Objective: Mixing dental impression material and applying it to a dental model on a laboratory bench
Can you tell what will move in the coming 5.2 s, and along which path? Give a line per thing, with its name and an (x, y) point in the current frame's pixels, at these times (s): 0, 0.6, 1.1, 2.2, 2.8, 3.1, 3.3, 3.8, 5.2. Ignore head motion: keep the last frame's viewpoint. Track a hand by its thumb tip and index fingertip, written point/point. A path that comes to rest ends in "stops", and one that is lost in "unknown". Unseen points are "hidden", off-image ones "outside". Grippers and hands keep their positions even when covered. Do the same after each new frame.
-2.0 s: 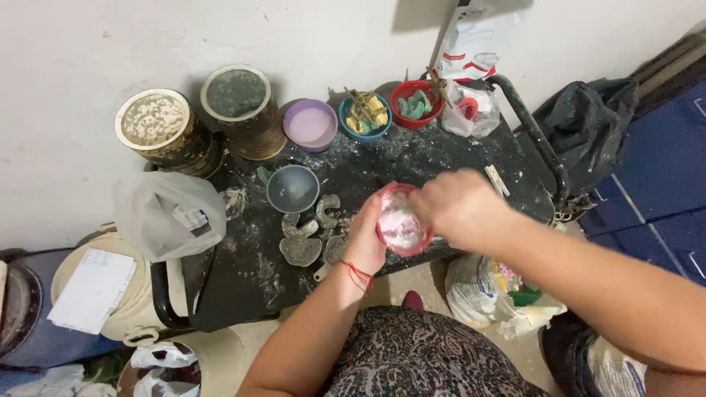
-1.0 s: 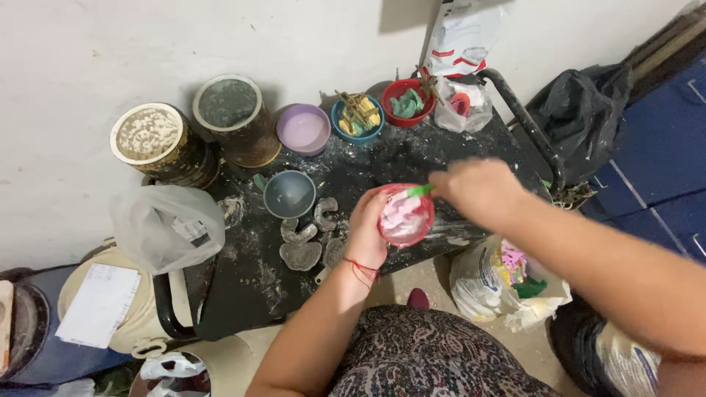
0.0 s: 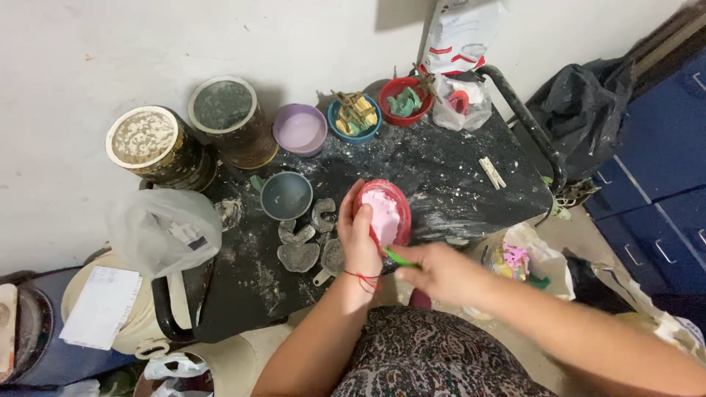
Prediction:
red rubber mixing bowl: (383, 214) (389, 218) (390, 218) (378, 212) (349, 234) (362, 232) (380, 231) (416, 232) (415, 213)
green plastic spatula: (397, 257) (409, 195) (418, 194) (401, 204) (374, 227) (389, 220) (420, 220) (448, 213) (424, 237)
left hand: (372, 202)/(364, 182) (383, 211)/(377, 183) (390, 213)/(389, 188) (351, 205)/(352, 182) (339, 224)/(339, 193) (357, 232)/(350, 190) (376, 234)/(371, 198) (411, 250)/(407, 196) (400, 206)/(397, 181)
right hand: (401, 266)/(390, 248) (416, 212)/(418, 200) (426, 199)/(426, 195) (422, 224)/(407, 203) (397, 246)/(375, 226) (400, 235)/(390, 213) (422, 227)/(421, 216) (459, 219)/(452, 210) (444, 251)/(427, 229)

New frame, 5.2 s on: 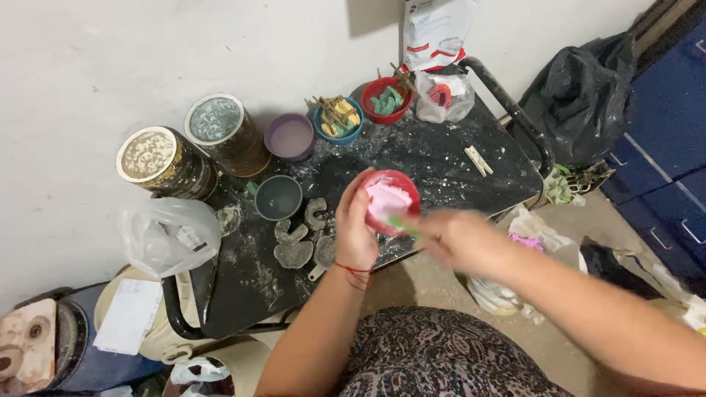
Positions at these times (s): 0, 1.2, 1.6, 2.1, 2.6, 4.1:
red rubber mixing bowl: (389, 202) (407, 218) (382, 219) (394, 213) (395, 217) (382, 212)
green plastic spatula: (402, 225) (424, 190) (406, 238) (413, 203) (413, 201) (408, 232)
left hand: (372, 195)/(372, 173) (392, 207)/(395, 180) (377, 219)/(361, 192) (373, 207)/(370, 189) (380, 207)/(380, 179) (374, 208)/(356, 187)
right hand: (421, 236)/(404, 217) (440, 187)/(426, 178) (412, 254)/(410, 239) (442, 220)/(419, 203) (434, 225)/(418, 205) (415, 248)/(409, 231)

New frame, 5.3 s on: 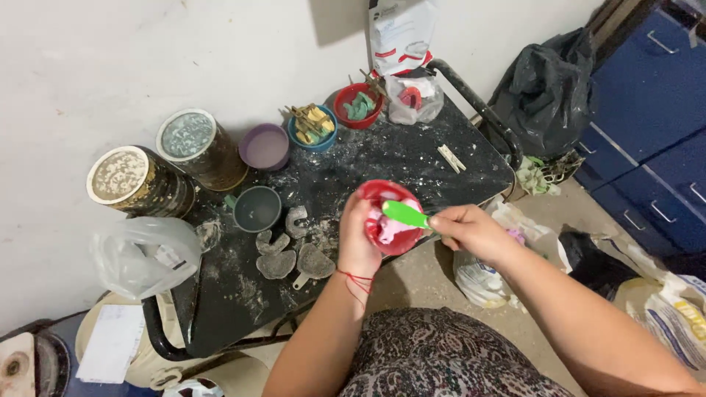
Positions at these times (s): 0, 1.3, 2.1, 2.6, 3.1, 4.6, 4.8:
red rubber mixing bowl: (389, 217) (394, 218) (402, 208) (392, 206) (390, 203) (377, 212) (383, 212)
green plastic spatula: (417, 218) (420, 204) (405, 203) (396, 201) (396, 209) (457, 214) (455, 217)
left hand: (366, 200)/(369, 191) (378, 212)/(374, 189) (378, 195)/(383, 173) (375, 200)/(376, 171) (378, 197)/(376, 169) (354, 201)/(361, 191) (368, 199)/(369, 190)
right hand: (435, 224)/(431, 235) (448, 215)/(439, 202) (438, 237)/(421, 220) (424, 234)/(419, 228) (430, 226)/(421, 217) (464, 218)/(459, 233) (460, 218)/(457, 236)

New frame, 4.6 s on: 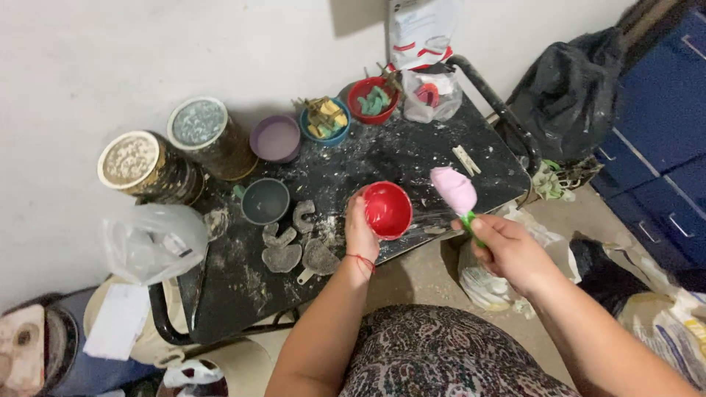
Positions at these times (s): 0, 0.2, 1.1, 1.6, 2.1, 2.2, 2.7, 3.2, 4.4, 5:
green plastic spatula: (467, 217) (464, 220) (429, 202) (433, 204) (423, 210) (423, 211) (412, 212) (436, 225) (416, 234) (432, 225)
perforated metal impression tray: (320, 257) (320, 257) (320, 257) (320, 257) (323, 262) (323, 263) (353, 235) (407, 236) (375, 213) (390, 227)
left hand: (362, 196)/(370, 186) (376, 195)/(378, 186) (369, 222)/(368, 208) (281, 282)/(277, 274) (317, 278)/(315, 277) (317, 277)/(315, 277) (358, 256)/(359, 243) (391, 249)/(396, 245) (366, 236)/(372, 244) (373, 243)/(380, 242)
right hand: (474, 222)/(467, 237) (470, 222)/(466, 239) (435, 209)/(430, 212) (440, 210)/(445, 225) (433, 217)/(436, 233) (433, 217)/(430, 227) (435, 221)/(417, 202) (453, 239)/(442, 216) (461, 246)/(433, 231) (471, 236)/(447, 221)

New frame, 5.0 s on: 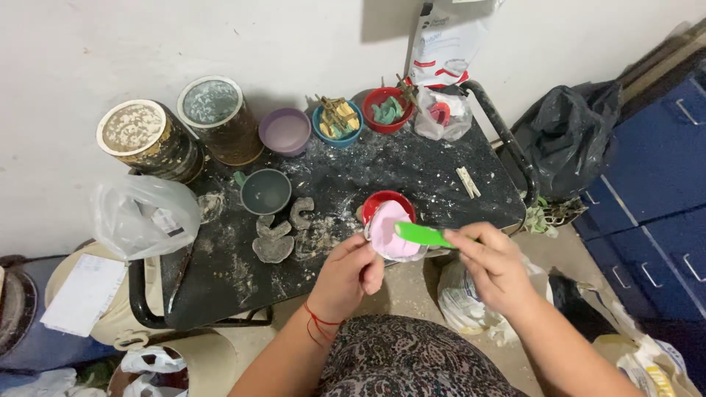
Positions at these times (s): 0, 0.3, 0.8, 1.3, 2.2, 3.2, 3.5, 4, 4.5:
green plastic spatula: (434, 237) (454, 243) (435, 254) (431, 257) (390, 231) (381, 210) stops
perforated metal impression tray: (395, 233) (381, 237) (375, 238) (391, 235) (325, 231) (287, 234) (300, 233) (302, 255) (298, 256)
green and yellow dental model on articulator: (392, 109) (392, 109) (392, 109) (392, 109) (392, 109) (392, 109) (392, 109) (390, 112) (400, 81)
left hand: (372, 247)/(379, 247) (367, 255)/(373, 250) (360, 258)/(373, 244) (371, 256)/(367, 282) (315, 253)/(323, 250) (283, 250)/(296, 242) (292, 247)/(306, 249) (298, 270)/(308, 267) (295, 273)/(306, 267)
right hand: (470, 254)/(449, 236) (485, 257)/(467, 239) (461, 265)/(450, 245) (437, 278)/(426, 255) (412, 256)/(404, 229) (411, 215)/(410, 216) (407, 172)/(410, 170) (400, 94)/(417, 94) (416, 65)/(414, 49)

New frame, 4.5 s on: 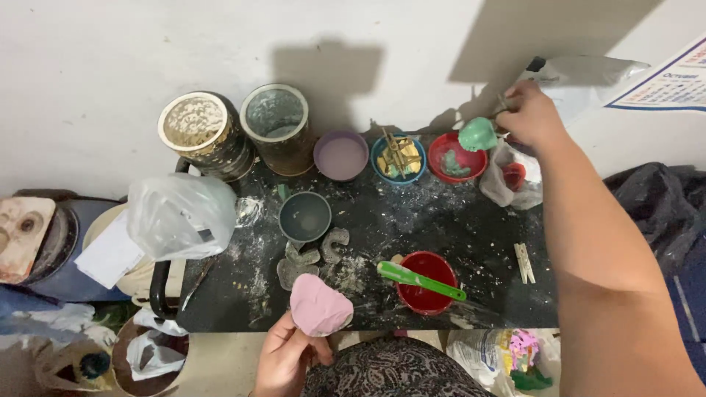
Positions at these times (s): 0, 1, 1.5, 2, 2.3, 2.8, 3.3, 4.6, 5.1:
perforated metal impression tray: (320, 307) (310, 315) (309, 307) (337, 273) (358, 290) (367, 287) (373, 288) (421, 256) (473, 261)
green and yellow dental model on articulator: (479, 132) (472, 140) (487, 137) (452, 236) (408, 274) (419, 285) (406, 281) (427, 272) (446, 287)
left hand: (312, 320)/(324, 315) (296, 330)/(309, 334) (290, 322)/(298, 334) (312, 267)/(309, 288) (338, 276)/(330, 299) (344, 264)/(341, 288) (353, 265)/(343, 291) (412, 311)/(385, 275) (420, 322)/(423, 313)
right hand: (503, 121)/(506, 102) (462, 132)/(476, 130) (495, 146)/(496, 145) (442, 273)/(466, 236) (411, 309)/(441, 267) (413, 324)/(447, 281) (400, 318)/(432, 278) (399, 285)/(436, 255) (444, 304)/(435, 269)

